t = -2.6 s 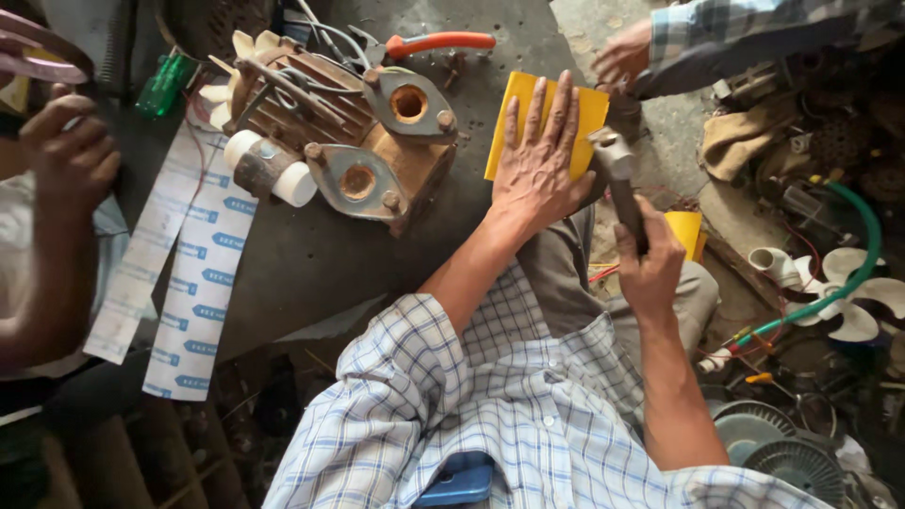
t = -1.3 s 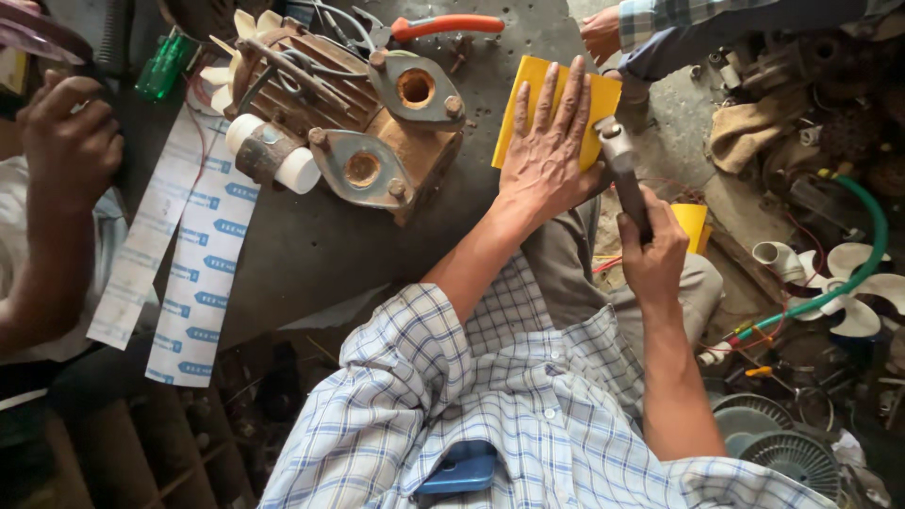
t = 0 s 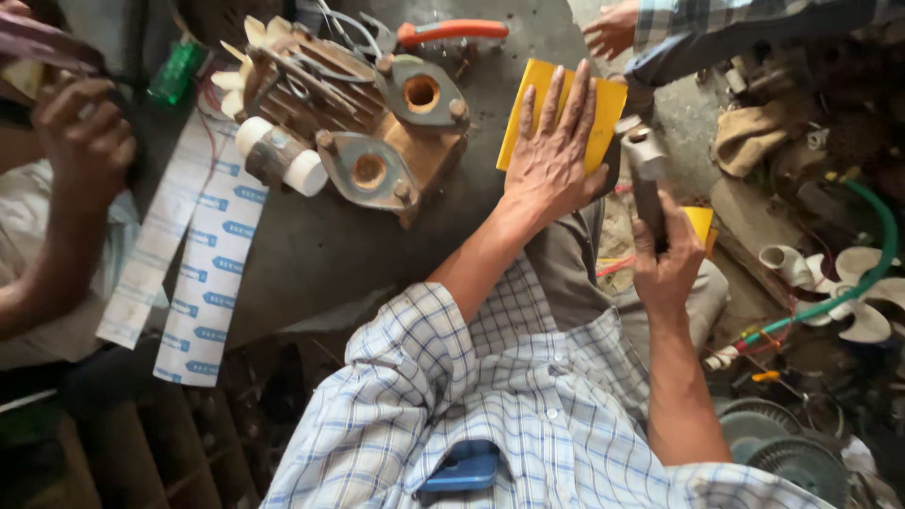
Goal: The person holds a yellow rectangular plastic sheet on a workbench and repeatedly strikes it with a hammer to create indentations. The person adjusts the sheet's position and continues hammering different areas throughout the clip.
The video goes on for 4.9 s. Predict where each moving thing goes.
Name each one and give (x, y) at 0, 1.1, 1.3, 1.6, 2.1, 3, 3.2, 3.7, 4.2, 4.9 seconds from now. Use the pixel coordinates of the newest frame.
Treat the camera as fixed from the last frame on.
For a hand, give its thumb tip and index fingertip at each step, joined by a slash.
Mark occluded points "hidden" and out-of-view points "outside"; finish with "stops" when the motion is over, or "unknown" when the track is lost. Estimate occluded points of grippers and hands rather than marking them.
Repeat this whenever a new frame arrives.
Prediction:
yellow plastic sheet: (563, 120) (565, 124) (565, 119) (564, 119) (564, 119) (566, 119) (567, 122) (575, 142) stops
wooden-handled hammer: (646, 181) (634, 184) (630, 180) (628, 181) (644, 180) (689, 134) (665, 37) (475, 1) (482, 21) (482, 21)
left hand: (604, 175)/(589, 84) (607, 171)/(589, 83) (611, 166)/(590, 80) (609, 172)/(590, 82) (605, 171)/(591, 82) (604, 168)/(592, 80) (608, 171)/(594, 82) (615, 188)/(601, 113) (604, 195)/(596, 114) (612, 196)/(597, 101)
right hand: (632, 219)/(652, 192) (630, 220)/(648, 192) (630, 219)/(648, 191) (633, 221)/(647, 193) (632, 218)/(650, 189) (660, 181)/(677, 156) (655, 97)/(672, 54) (481, 64)/(472, 60) (568, 57)/(569, 41) (617, 159)/(616, 161)

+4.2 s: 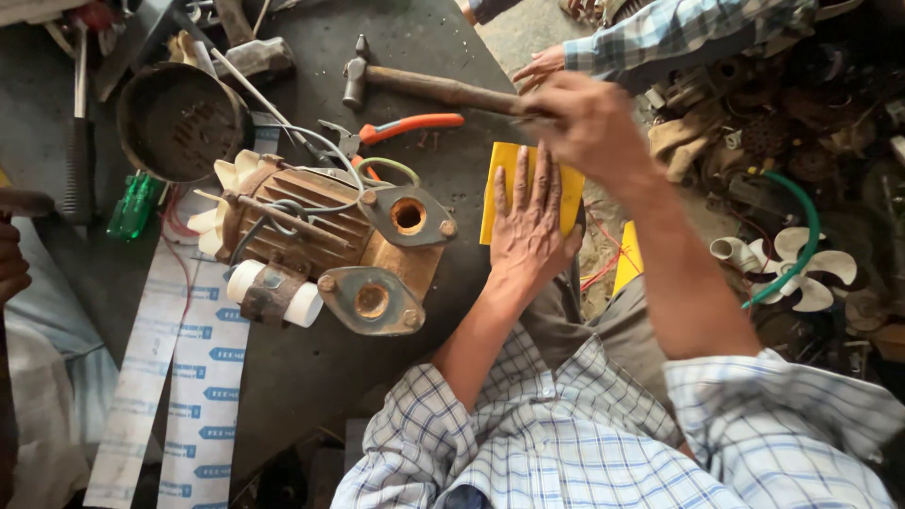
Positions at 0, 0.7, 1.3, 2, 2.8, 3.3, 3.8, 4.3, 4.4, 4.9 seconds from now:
left hand: (574, 233)/(551, 164) (581, 233)/(552, 157) (579, 239)/(560, 167) (579, 246)/(553, 168) (566, 256)/(554, 180) (567, 245)/(550, 179) (560, 245)/(549, 182) (570, 243)/(560, 178) stops
right hand: (520, 128)/(518, 114) (581, 204)/(579, 205) (567, 210)/(569, 207) (565, 214)/(582, 170) (550, 232)/(570, 211) (577, 213)/(584, 189) (575, 240)/(580, 215) (587, 225)/(582, 185) (586, 221)/(582, 183) (577, 182)/(582, 164)

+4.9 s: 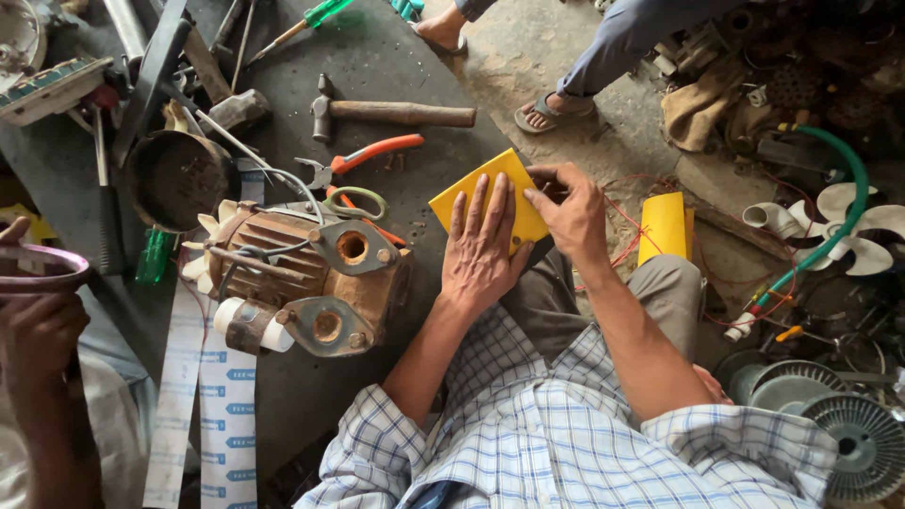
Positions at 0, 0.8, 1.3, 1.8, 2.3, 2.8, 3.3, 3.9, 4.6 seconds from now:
wooden-handled hammer: (386, 112) (386, 112) (386, 112) (386, 112) (375, 110) (428, 67) (535, 92) (499, 177) (485, 237)
left hand: (530, 245)/(508, 184) (531, 242)/(513, 186) (528, 244)/(515, 182) (524, 243)/(517, 195) (526, 248)/(519, 206) (526, 248)/(520, 203) (524, 249)/(524, 202) (529, 250)/(529, 208) (533, 250)/(534, 210)
right hand: (527, 190)/(530, 171) (542, 211)/(534, 196) (544, 210)/(525, 176) (546, 203)/(517, 172) (441, 129)/(426, 100) (473, 117)/(472, 85) (525, 175)/(530, 165) (542, 208)/(542, 183) (548, 215)/(553, 205)

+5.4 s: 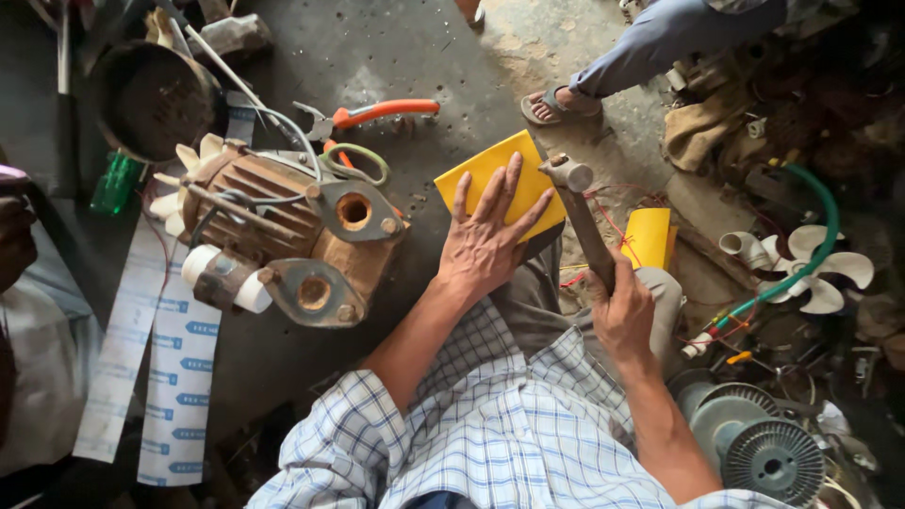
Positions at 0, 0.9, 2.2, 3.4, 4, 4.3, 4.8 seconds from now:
wooden-handled hammer: (584, 219) (581, 223) (572, 221) (614, 139) (607, 94) (585, 146) (625, 130)
right hand: (586, 270)/(606, 249) (588, 266)/(611, 242) (587, 265)/(608, 241) (583, 212)/(605, 202) (566, 183)/(578, 166) (561, 201)/(576, 188) (569, 197)/(584, 179)

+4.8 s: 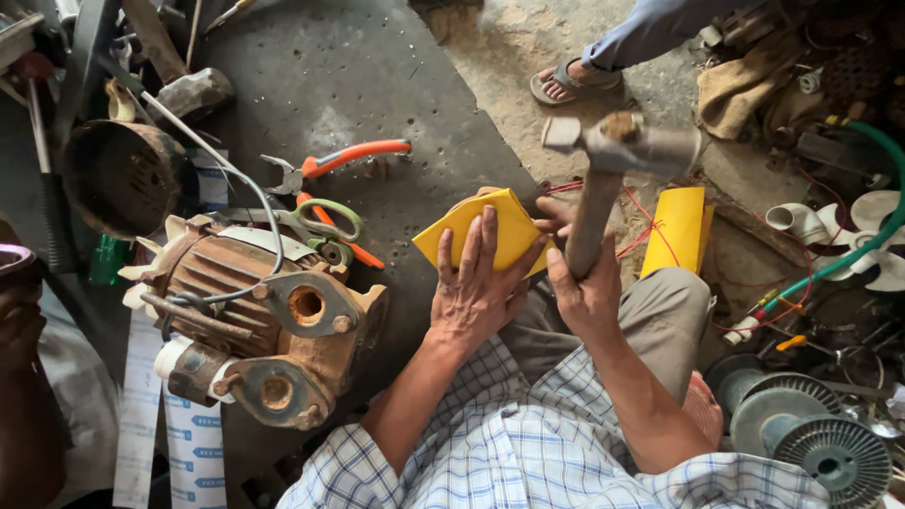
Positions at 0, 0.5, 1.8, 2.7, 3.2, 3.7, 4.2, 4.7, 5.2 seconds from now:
wooden-handled hammer: (598, 195) (602, 210) (580, 251) (567, 250) (558, 248) (557, 247) (567, 245) (563, 246) (555, 248)
left hand: (520, 282)/(542, 237) (523, 278)/(543, 236) (504, 286)/(536, 227) (505, 284)/(534, 222) stops
right hand: (551, 251)/(566, 232) (553, 255)/(564, 237) (587, 307)/(604, 273) (573, 304)/(590, 267) stops

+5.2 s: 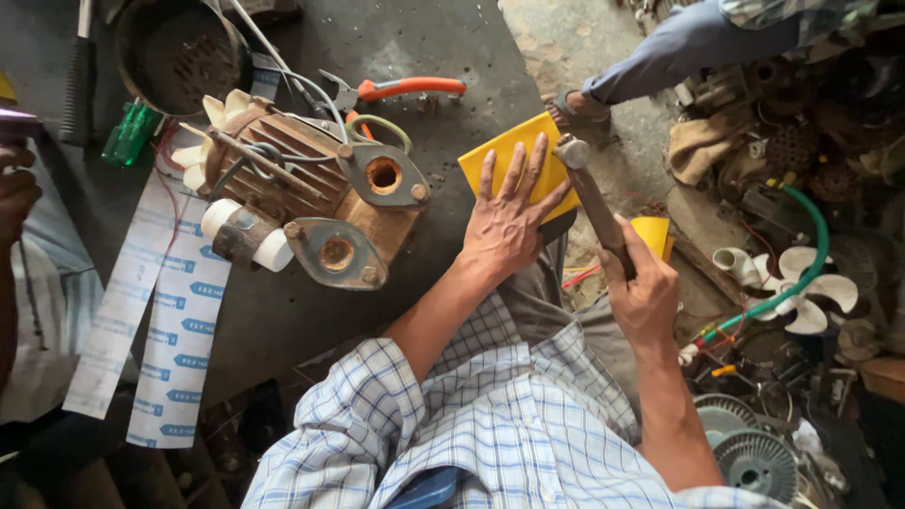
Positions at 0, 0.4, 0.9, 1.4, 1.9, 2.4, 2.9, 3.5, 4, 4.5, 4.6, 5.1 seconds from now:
yellow plastic sheet: (520, 174) (523, 170) (524, 173) (525, 172) (524, 172) (520, 179) (538, 163) (537, 169) stops
wooden-handled hammer: (594, 199) (606, 193) (599, 199) (596, 200) (619, 167) (435, 13) (430, 18) stops
small bolt: (436, 102) (436, 102) hidden hidden hidden hidden hidden (579, 153) (572, 148) (568, 150) (563, 157) (568, 150)
left hand: (537, 236)/(573, 173) (534, 231)/(577, 168) (537, 236)/(576, 172) (543, 234)/(575, 170) (550, 231)/(581, 167) (561, 233)/(572, 180) (568, 214)/(588, 166) (562, 231)/(588, 164) (559, 234)/(588, 168) stops
right hand: (603, 248)/(623, 214) (607, 245)/(630, 212) (603, 250)/(627, 217) (606, 246)/(627, 212) (621, 222)/(643, 187) (473, 49)/(465, 8) (431, 98)/(436, 91) (593, 156)/(589, 142) (575, 146)/(577, 135) (578, 155)/(571, 139) stops

